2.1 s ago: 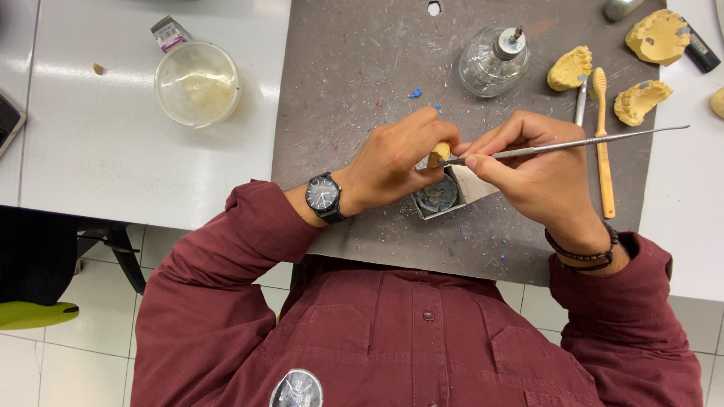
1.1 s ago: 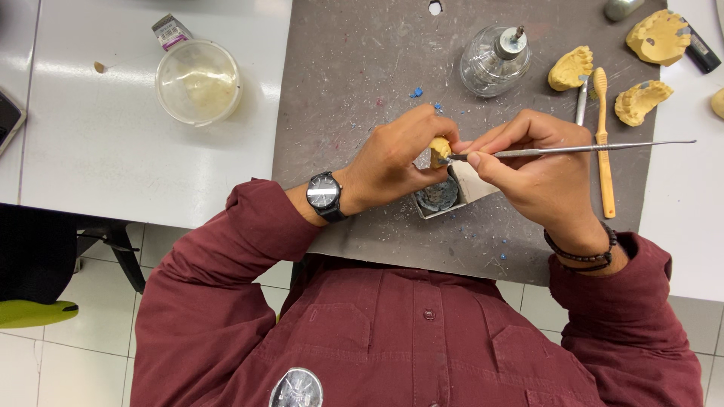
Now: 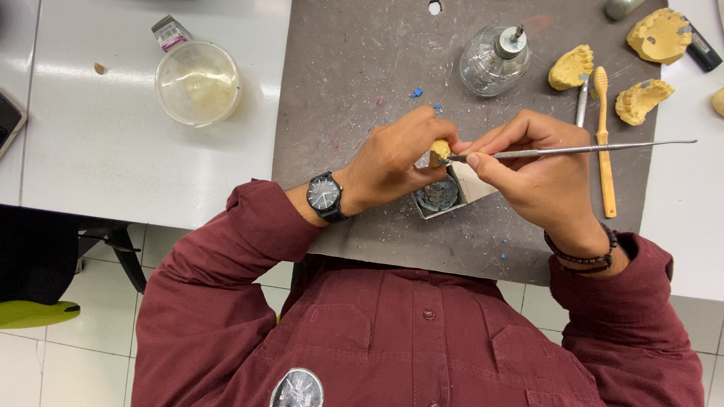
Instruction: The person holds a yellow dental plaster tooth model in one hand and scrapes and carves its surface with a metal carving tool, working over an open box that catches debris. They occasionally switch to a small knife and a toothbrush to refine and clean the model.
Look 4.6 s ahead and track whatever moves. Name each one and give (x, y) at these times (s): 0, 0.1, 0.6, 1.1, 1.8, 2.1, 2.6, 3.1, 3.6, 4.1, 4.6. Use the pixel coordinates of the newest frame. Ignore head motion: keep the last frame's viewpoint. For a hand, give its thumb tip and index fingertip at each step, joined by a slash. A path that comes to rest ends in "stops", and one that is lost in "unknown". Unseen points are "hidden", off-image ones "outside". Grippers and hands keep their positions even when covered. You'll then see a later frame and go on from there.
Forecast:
yellow horseshoe-shaped dental plaster model: (439, 151) (440, 151) (429, 126) (432, 132) (436, 147) (435, 147) (435, 147) (435, 147) (432, 143) stops
metal carving tool: (569, 149) (571, 149) (614, 135) (548, 202) (574, 159) (568, 164) (565, 163) (569, 163) (564, 173) (563, 169) (556, 174)
left hand: (448, 167)/(450, 137) (449, 164)/(451, 137) (465, 160)/(451, 116) (466, 167)/(456, 121) (452, 175)/(446, 138) (450, 174)/(445, 139) (450, 173)/(445, 139) (450, 176)/(444, 140) (455, 175)/(443, 136) stops
right hand: (472, 153)/(488, 154) (471, 152)/(488, 154) (529, 117)/(542, 121) (472, 136)/(459, 126) (474, 154)/(493, 152) (468, 159)/(484, 156) (468, 161)/(482, 155) (468, 160)/(482, 156) stops

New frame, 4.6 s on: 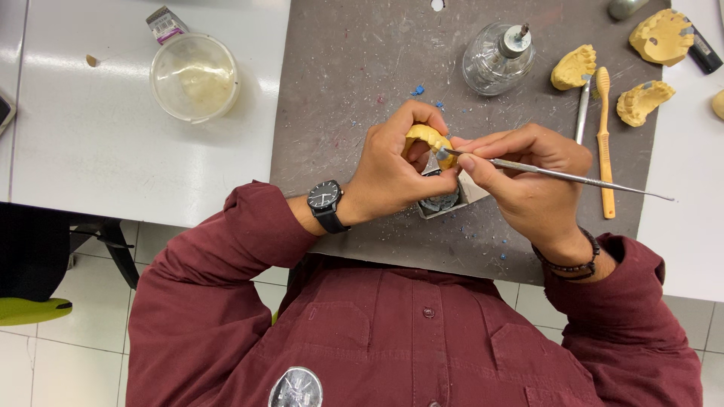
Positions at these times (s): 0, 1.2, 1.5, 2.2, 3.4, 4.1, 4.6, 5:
yellow horseshoe-shaped dental plaster model: (431, 139) (430, 137) (431, 135) (441, 145) (439, 146) (439, 147) (436, 131) (430, 122)
metal carving tool: (559, 175) (556, 178) (561, 177) (575, 162) (572, 166) (571, 167) (622, 172) (619, 185)
left hand: (458, 170)/(442, 132) (458, 170)/(441, 127) (458, 168)/(442, 128) (457, 176)/(449, 138) (455, 172)/(446, 137) (454, 169)/(449, 137) (462, 167)/(452, 125) (460, 153)/(442, 113)
right hand: (468, 155)/(483, 154) (467, 156)/(482, 154) (472, 153)/(487, 151) (478, 150)/(494, 150) (471, 159)/(486, 160) (472, 160)/(485, 159) (525, 136)/(490, 123) (542, 152)/(509, 145)

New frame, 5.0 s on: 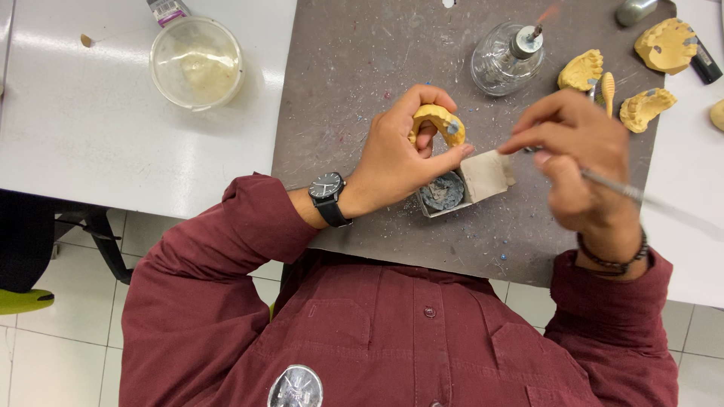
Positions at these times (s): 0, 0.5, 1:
yellow horseshoe-shaped dental plaster model: (438, 120) (430, 102) (435, 95)
metal carving tool: (624, 190) (536, 123) (536, 123)
wooden toothbrush: (608, 93) (608, 93) (622, 154)
left hand: (466, 152)/(450, 111) (451, 126)/(440, 83) (405, 81)/(441, 73)
right hand: (549, 154)/(516, 146) (630, 88)/(642, 92) (597, 103)/(613, 103)

